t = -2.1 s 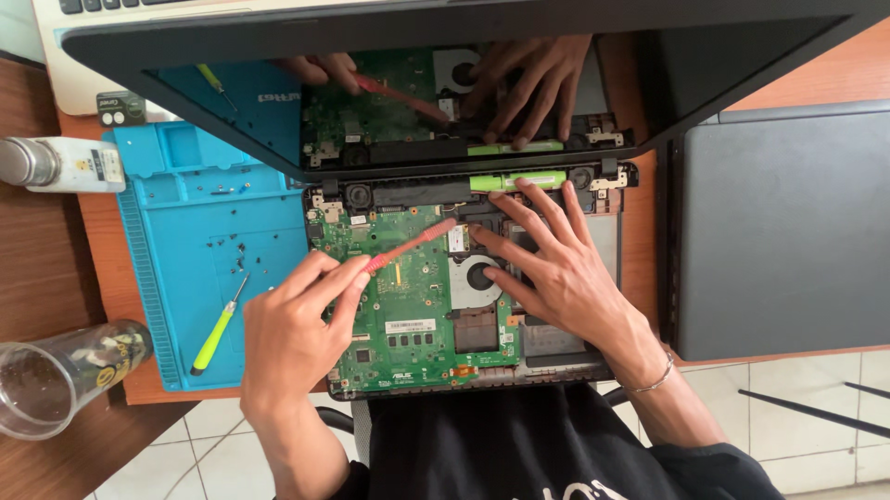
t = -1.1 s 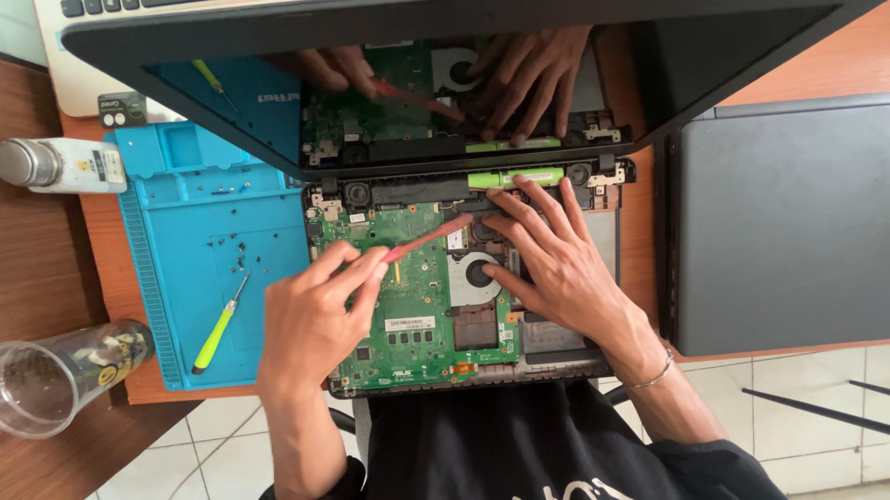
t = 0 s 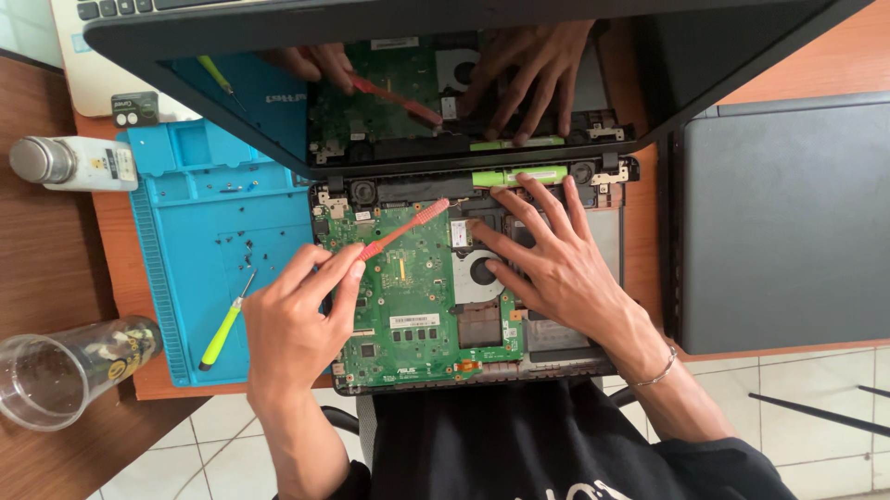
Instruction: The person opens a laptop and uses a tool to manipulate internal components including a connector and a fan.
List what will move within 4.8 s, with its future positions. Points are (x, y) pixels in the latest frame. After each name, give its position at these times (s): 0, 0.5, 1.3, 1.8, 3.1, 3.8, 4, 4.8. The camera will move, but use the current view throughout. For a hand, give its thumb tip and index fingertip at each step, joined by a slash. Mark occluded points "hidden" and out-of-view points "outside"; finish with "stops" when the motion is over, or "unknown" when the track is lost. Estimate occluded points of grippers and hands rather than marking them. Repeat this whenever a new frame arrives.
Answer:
red toothbrush: (394, 236) (402, 238) (425, 252) (420, 267) (427, 263) (433, 267) stops
left hand: (358, 263)/(360, 249) (370, 262)/(371, 251) (390, 276)/(393, 261) (387, 291)/(389, 272) (392, 282)/(398, 265) (395, 286)/(402, 267) (395, 286)/(403, 266) (405, 290)/(411, 269)
right hand: (488, 266)/(473, 227) (489, 269)/(470, 231) (499, 271)/(490, 250) (503, 269)/(494, 250) (507, 269)/(503, 234) stops

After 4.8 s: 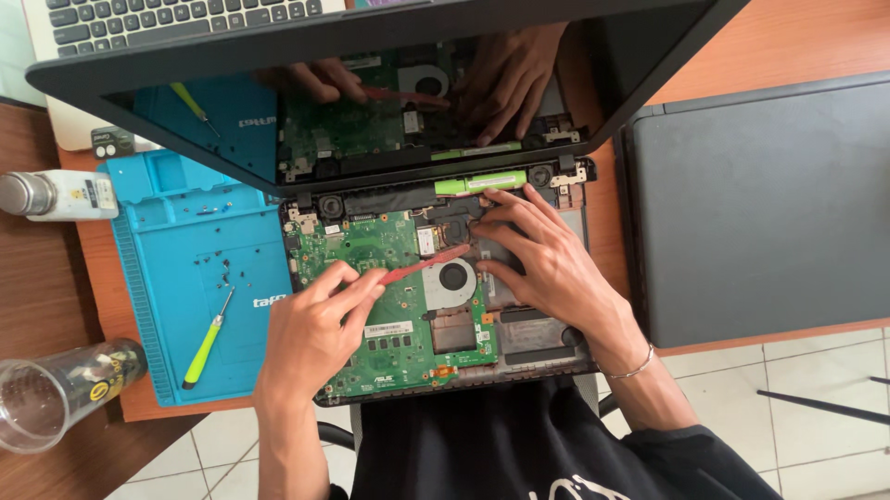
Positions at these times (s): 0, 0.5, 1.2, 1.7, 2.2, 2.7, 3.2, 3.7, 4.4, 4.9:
red toothbrush: (413, 268) (414, 271) (412, 256) (410, 256) (413, 260) (411, 261) (415, 258) (415, 265) (422, 245) (417, 237)
left hand: (380, 293)/(385, 272) (377, 296)/(385, 276) (374, 263)/(383, 255) (373, 269)/(380, 257) (375, 270)/(382, 262) (375, 277)/(379, 266) (380, 276)/(384, 263) (382, 286)/(385, 267) (388, 266)/(387, 250) (377, 256)/(383, 236)

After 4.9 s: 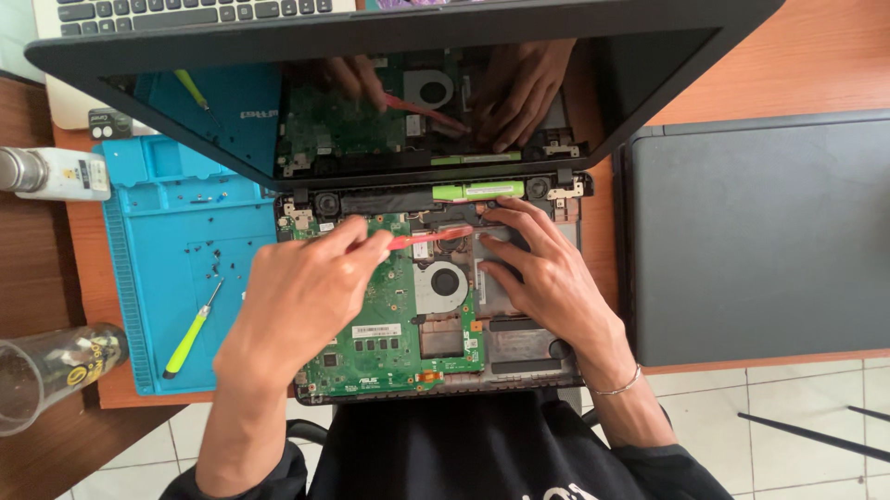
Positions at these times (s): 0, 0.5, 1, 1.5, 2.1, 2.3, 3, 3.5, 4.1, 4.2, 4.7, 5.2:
red toothbrush: (414, 239) (420, 237) (418, 237) (423, 236) (426, 240) (433, 237) (438, 236) (443, 223) (441, 221) (440, 223) (451, 225) (470, 223)
left hand: (372, 256)/(380, 236) (382, 253)/(388, 235) (377, 248)/(388, 236) (380, 253)/(391, 235) (389, 257)/(394, 238) (398, 259)/(405, 239) (405, 256)/(409, 237) (408, 243)/(414, 223) (405, 241)/(411, 220) (409, 241)/(413, 220) (419, 246)/(425, 224) (434, 245)/(438, 222)
right hand: (483, 269)/(483, 241) (485, 268)/(484, 242) (495, 262)/(493, 238) (499, 255)/(496, 237) (506, 276)/(506, 248) (504, 282)/(508, 247) (505, 283)/(508, 246) (505, 284)/(509, 246) (506, 284)/(510, 246) (506, 285)/(511, 246) (510, 282)/(517, 243) (514, 280)/(523, 242)

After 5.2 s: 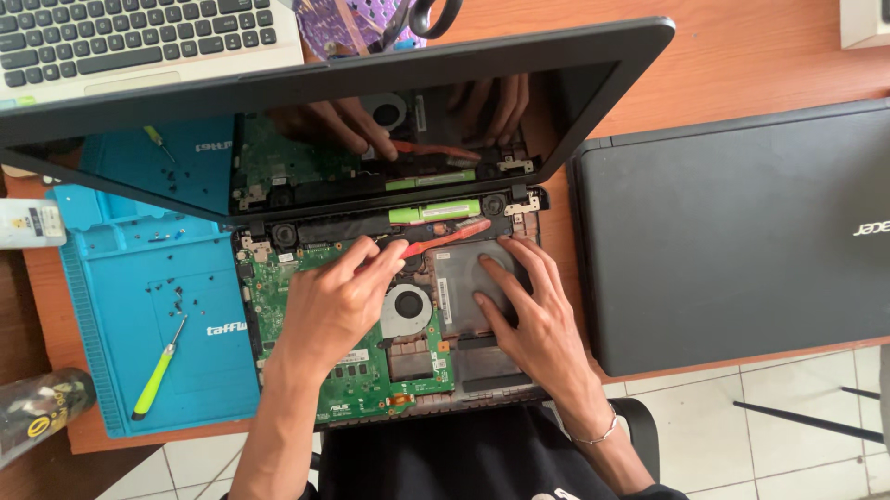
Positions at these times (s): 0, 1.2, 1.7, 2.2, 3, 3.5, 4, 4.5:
red toothbrush: (431, 243) (424, 262) (421, 260) (373, 272) (390, 304) (393, 308) (392, 302) (393, 300)
left hand: (396, 268)/(398, 244) (390, 282)/(393, 263) (387, 281)/(390, 262) (340, 291)/(339, 280) (343, 330)/(353, 315) (344, 344)/(360, 317) (346, 334)/(352, 326) (344, 330)/(353, 318)

